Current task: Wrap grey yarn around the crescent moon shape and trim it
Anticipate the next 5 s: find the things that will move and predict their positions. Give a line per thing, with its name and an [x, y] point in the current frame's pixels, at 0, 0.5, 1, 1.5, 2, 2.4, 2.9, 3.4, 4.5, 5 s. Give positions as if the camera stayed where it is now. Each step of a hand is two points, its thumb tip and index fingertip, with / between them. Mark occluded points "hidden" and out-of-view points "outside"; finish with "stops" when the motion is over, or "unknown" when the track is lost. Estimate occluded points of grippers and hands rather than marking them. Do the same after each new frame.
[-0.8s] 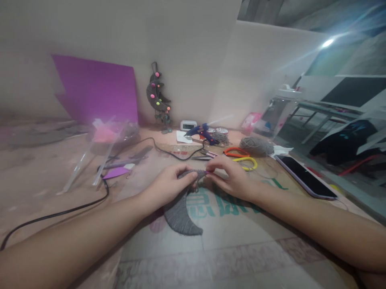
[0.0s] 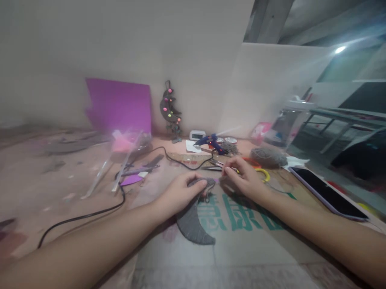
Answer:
grey yarn-wrapped crescent moon: [189, 219] [188, 218] [197, 210] [217, 216] [206, 195] [199, 217] [198, 187] [186, 164] [183, 160] [185, 160]
grey yarn strand: [223, 173] [220, 179] [220, 175] [222, 172] [225, 165] [216, 180] [224, 169] [213, 183] hidden hidden
left hand: [209, 181]/[207, 188] [210, 181]/[209, 188] [198, 167]/[205, 170] [215, 196]/[213, 170] [206, 178]/[205, 185] [210, 184]/[210, 191] [208, 177]/[210, 176] [205, 174]/[207, 190] [198, 168]/[196, 184] [200, 169]/[197, 184]
right hand: [226, 168]/[226, 171] [223, 175]/[225, 183] [218, 175]/[223, 184] [219, 171]/[222, 181] [224, 161]/[226, 177] [213, 181]/[218, 189] [222, 169]/[221, 177] [212, 181]/[217, 197] [229, 160]/[225, 150] [212, 148]/[214, 142]

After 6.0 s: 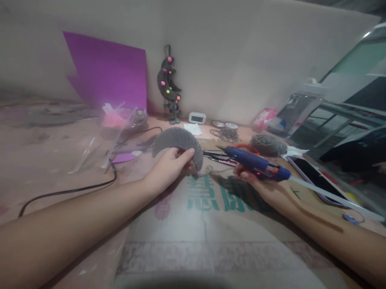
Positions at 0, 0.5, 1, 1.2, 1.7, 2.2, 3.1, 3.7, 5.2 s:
blue hot glue gun: [255, 164] [240, 187] [239, 187] [238, 187] [239, 187] [239, 188] [240, 185] [240, 168] [215, 127]
left hand: [194, 150]/[191, 162] [194, 152]/[192, 171] [194, 153]/[193, 172] [195, 153]/[193, 172] [195, 153]/[193, 171] [195, 153]/[193, 172] [194, 154]/[193, 171] [192, 148]/[191, 166] [197, 151]/[196, 164]
right hand: [241, 170]/[238, 172] [229, 196]/[233, 191] [228, 194]/[238, 191] [228, 194]/[238, 191] [226, 194]/[238, 191] [227, 195]/[238, 192] [227, 191]/[237, 189] [234, 174]/[236, 172] [222, 150]/[219, 151]

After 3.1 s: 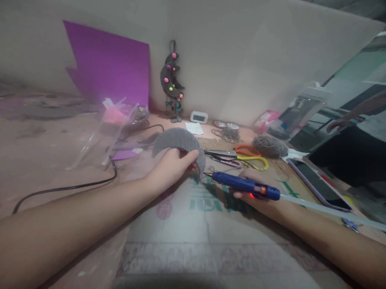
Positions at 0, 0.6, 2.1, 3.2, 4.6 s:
grey yarn-wrapped crescent moon: [180, 140] [178, 138] [183, 138] [182, 140] [201, 135]
blue hot glue gun: [244, 186] [246, 169] [221, 126] stops
left hand: [198, 153]/[195, 170] [196, 147]/[194, 165] [200, 150]/[199, 163] [198, 158]/[200, 171] [210, 168]/[204, 169]
right hand: [231, 192]/[240, 190] [238, 174]/[239, 172] [226, 150]/[222, 151] [213, 170]/[213, 176] [214, 160]/[216, 170]

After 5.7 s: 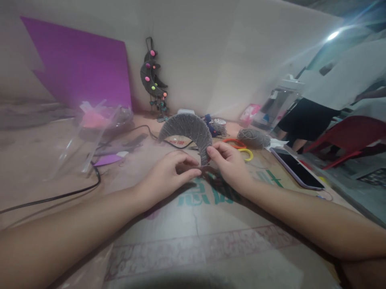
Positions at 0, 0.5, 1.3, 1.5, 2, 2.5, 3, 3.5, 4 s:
grey yarn-wrapped crescent moon: [189, 126] [183, 131] [184, 131] [180, 136] [190, 126] [181, 130] [169, 138] stops
left hand: [199, 171]/[198, 167] [197, 169]/[196, 173] [194, 156]/[194, 158] [191, 155]/[189, 163] [187, 154]/[187, 150] [191, 161]/[189, 160] [188, 161]/[194, 162] [188, 160]/[191, 160] [186, 165]/[191, 161]
right hand: [207, 148]/[209, 157] [204, 153]/[205, 160] [203, 152]/[204, 160] [201, 153]/[204, 162] [205, 145]/[208, 155] [199, 155]/[201, 165] [199, 155]/[196, 151] [195, 165]/[195, 155] [196, 164]/[196, 155]

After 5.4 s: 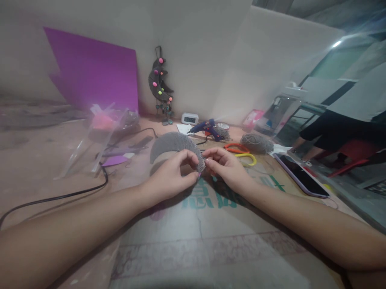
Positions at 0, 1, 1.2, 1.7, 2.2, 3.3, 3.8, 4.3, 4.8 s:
grey yarn-wrapped crescent moon: [176, 143] [176, 143] [176, 143] [177, 143] [193, 133] [184, 140] [182, 142] stops
left hand: [195, 173]/[196, 166] [195, 173]/[196, 166] [196, 173]/[196, 166] [194, 173]/[197, 170] [200, 167]/[201, 173] [198, 160]/[195, 173] [195, 157]/[192, 169] stops
right hand: [204, 160]/[204, 157] [206, 159]/[205, 157] [203, 160]/[203, 158] [202, 161]/[204, 169] [208, 154]/[211, 162] [202, 162]/[206, 170] [201, 165]/[204, 172] stops

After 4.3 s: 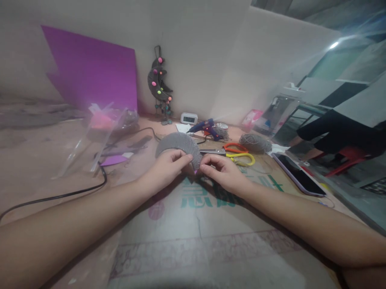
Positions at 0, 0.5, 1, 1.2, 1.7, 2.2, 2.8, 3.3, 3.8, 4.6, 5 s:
grey yarn-wrapped crescent moon: [179, 142] [179, 142] [179, 142] [180, 142] [194, 152] [200, 140] [176, 133] [178, 134] stops
blue hot glue gun: [204, 127] [204, 127] [204, 127] [204, 127] [204, 127] [204, 127] [204, 127] [204, 127] [204, 127] [228, 123] [226, 161]
grey yarn strand: [200, 167] [200, 166] [201, 163] [203, 157] [201, 164] [201, 165] [200, 177] [204, 198] stops
left hand: [193, 156]/[190, 170] [192, 156]/[190, 169] [193, 157]/[191, 170] [194, 158]/[191, 171] [195, 167]/[201, 168] [194, 157]/[192, 167] [182, 145]/[180, 152] [187, 148]/[188, 150] [190, 152]/[190, 152] stops
right hand: [199, 167]/[201, 171] [198, 166]/[201, 171] [200, 163]/[201, 171] [204, 157]/[203, 166] [203, 166]/[202, 168] [204, 165]/[202, 163] [221, 194]/[216, 202] [228, 167]/[224, 162] [220, 146]/[219, 133] [220, 135]/[222, 137] [220, 168]/[217, 166]

